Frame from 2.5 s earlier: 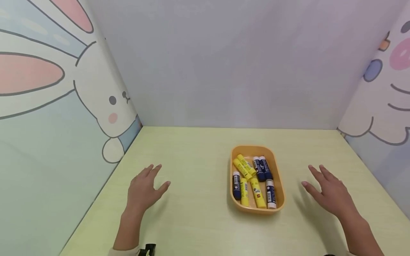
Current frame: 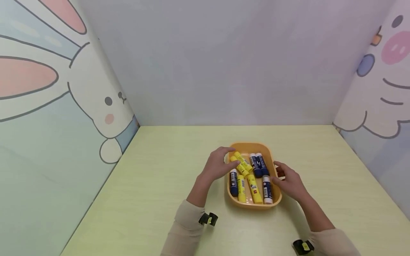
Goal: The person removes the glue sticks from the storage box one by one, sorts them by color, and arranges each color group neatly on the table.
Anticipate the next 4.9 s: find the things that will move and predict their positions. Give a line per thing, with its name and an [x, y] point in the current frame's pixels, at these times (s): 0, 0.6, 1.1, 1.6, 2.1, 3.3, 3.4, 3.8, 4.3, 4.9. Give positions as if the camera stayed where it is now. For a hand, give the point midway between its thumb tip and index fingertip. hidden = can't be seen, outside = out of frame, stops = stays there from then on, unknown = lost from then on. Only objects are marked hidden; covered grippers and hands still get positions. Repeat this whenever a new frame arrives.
left hand: [238, 157] [249, 156] [257, 152] [259, 153] [256, 155] [260, 161] [261, 162] [262, 167] [263, 159] [260, 154]

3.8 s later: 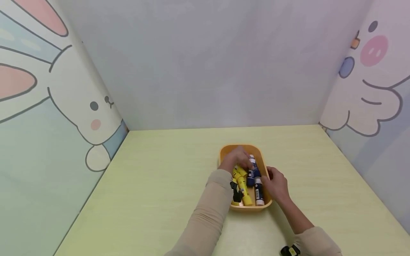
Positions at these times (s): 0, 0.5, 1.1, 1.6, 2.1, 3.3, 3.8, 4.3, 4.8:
blue glue stick with white end: [251, 172] [251, 167] [246, 163] [245, 159] [239, 158] [217, 158] [208, 160] stops
left hand: [254, 167] [254, 160] [251, 155] [249, 151] [243, 150] [220, 150] [210, 153] stops

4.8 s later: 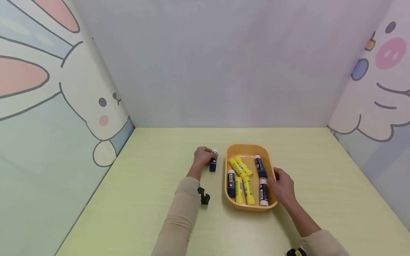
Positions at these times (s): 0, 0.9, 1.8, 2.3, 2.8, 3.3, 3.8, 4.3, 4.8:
left hand: [215, 154] [214, 156] [215, 151] [226, 148] [239, 147] [251, 147] [257, 151] [262, 155] [264, 154]

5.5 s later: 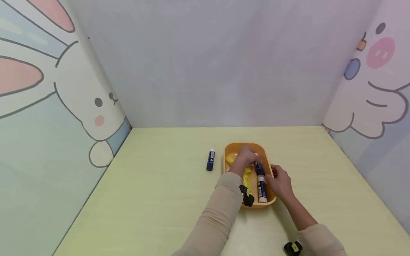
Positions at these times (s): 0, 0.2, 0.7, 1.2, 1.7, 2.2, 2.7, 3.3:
blue glue stick with white end: [258, 165] [258, 165] [260, 165] [260, 165] [259, 162] [257, 153] [252, 148] hidden
left hand: [262, 158] [262, 158] [262, 160] [263, 161] [261, 156] [259, 146] [254, 141] unknown

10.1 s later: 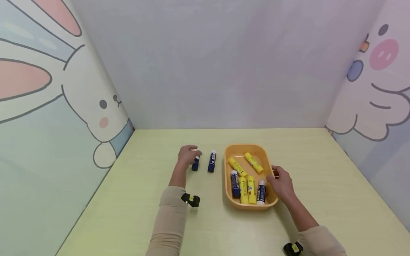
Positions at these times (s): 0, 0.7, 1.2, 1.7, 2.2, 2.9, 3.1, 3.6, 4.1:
left hand: [199, 151] [215, 147] [228, 147] [241, 144] [251, 147] [251, 150] [251, 154] [255, 159] [256, 160]

